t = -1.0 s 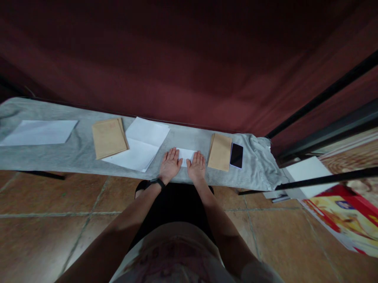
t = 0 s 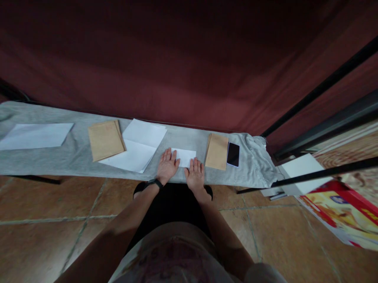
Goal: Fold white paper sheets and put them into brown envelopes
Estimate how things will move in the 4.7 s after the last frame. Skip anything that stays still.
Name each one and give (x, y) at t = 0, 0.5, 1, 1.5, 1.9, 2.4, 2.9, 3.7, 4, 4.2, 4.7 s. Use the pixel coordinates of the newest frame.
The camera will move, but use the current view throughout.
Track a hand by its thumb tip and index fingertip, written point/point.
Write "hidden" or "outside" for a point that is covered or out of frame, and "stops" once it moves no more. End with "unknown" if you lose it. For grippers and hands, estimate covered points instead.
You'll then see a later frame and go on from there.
folded white paper: (183, 158) (183, 158) (181, 159) (186, 159) (192, 154) (183, 159) stops
left hand: (178, 161)/(175, 152) (177, 158)/(174, 151) (175, 150)/(176, 148) (180, 157)/(181, 156) (183, 156)/(180, 151) (173, 158)/(175, 147) (171, 157)/(173, 150) (182, 169)/(181, 157) (182, 169)/(181, 158) (180, 169)/(180, 158) (180, 163)/(181, 155)
right hand: (186, 169)/(192, 160) (187, 171)/(192, 162) (187, 171)/(192, 162) (190, 169)/(195, 159) (190, 159)/(183, 160) (185, 163)/(180, 166) (187, 165)/(189, 157) (187, 166)/(191, 157) (187, 163)/(191, 156) (179, 162)/(181, 156) (183, 162)/(186, 154)

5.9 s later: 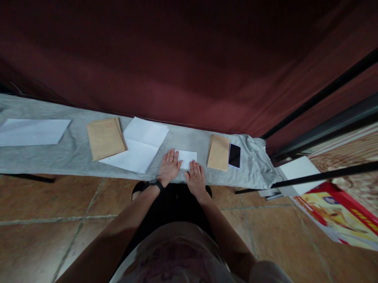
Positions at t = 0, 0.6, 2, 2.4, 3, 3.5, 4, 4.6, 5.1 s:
left hand: (180, 162)/(176, 152) (199, 167)/(198, 159) (175, 165)/(172, 155) (175, 166)/(172, 155) (175, 166)/(172, 156) (174, 170)/(172, 160) (184, 174)/(185, 164) (178, 174)/(175, 163) unknown
right hand: (186, 173)/(190, 163) (189, 178)/(193, 168) (185, 174)/(188, 165) (185, 162)/(189, 154) (183, 172)/(186, 162) (183, 175)/(188, 165) stops

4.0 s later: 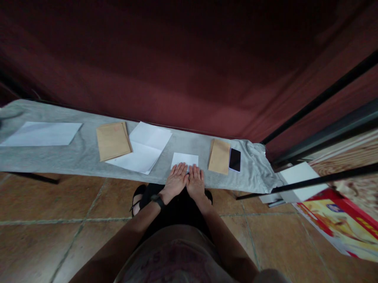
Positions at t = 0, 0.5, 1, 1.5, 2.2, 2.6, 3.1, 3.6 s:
brown envelope: (113, 141) (113, 141) (113, 141) (113, 141) (113, 141) (111, 138) (97, 141) hidden
left hand: (186, 176)/(187, 167) (181, 176)/(177, 166) unknown

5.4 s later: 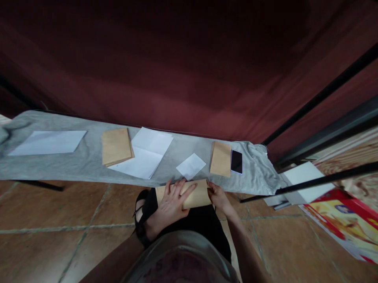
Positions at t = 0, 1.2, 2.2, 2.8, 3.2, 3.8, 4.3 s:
folded white paper: (191, 167) (191, 167) (191, 167) (190, 164) (188, 165) (190, 166) (203, 167)
brown envelope: (183, 195) (191, 211) (187, 190) (165, 181) (161, 182) (162, 183) (165, 181)
left hand: (187, 207)/(194, 185) (186, 220)/(199, 204) (177, 195)/(196, 183) (163, 192)/(173, 171) (160, 194)/(171, 172) (161, 194)/(167, 172) (165, 193)/(166, 171)

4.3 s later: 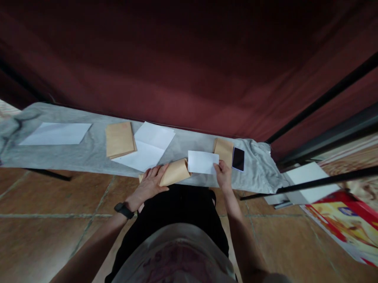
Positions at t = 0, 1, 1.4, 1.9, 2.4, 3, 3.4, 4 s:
folded white paper: (203, 163) (199, 170) (201, 171) (203, 171) hidden hidden hidden hidden
brown envelope: (166, 175) (178, 177) (179, 177) (181, 176) (183, 173) (188, 154) (186, 153) (185, 152)
left hand: (166, 187)/(167, 165) (179, 189)/(184, 165) (179, 188)/(185, 166) (180, 187)/(187, 166) (180, 180)/(189, 163) (188, 166)/(185, 160) (178, 164)/(179, 154) (192, 150)/(191, 143)
right hand: (215, 165)/(213, 165) (199, 176)/(195, 179) (198, 179)/(194, 180) (202, 177)/(200, 178) (202, 175)/(202, 175) (194, 167)/(192, 168) (200, 168)/(197, 162) (195, 169)/(190, 163)

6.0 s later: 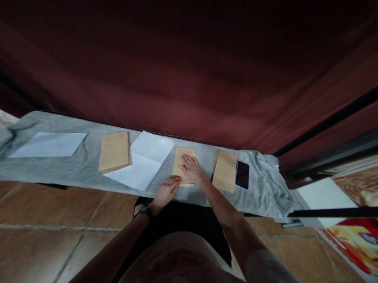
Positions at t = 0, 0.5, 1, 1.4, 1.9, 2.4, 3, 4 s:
left hand: (180, 185)/(184, 183) (180, 186)/(183, 183) (179, 185)/(182, 184) (177, 187)/(184, 182) (186, 198)/(186, 184) (179, 196)/(178, 182) (188, 198)/(190, 186) (183, 196)/(182, 183)
right hand: (181, 166)/(180, 158) (180, 178)/(177, 172) (180, 196)/(180, 184) (185, 197)/(186, 186) (187, 197)/(187, 185) (188, 197)/(189, 185) (190, 196)/(189, 185) (185, 195)/(186, 184)

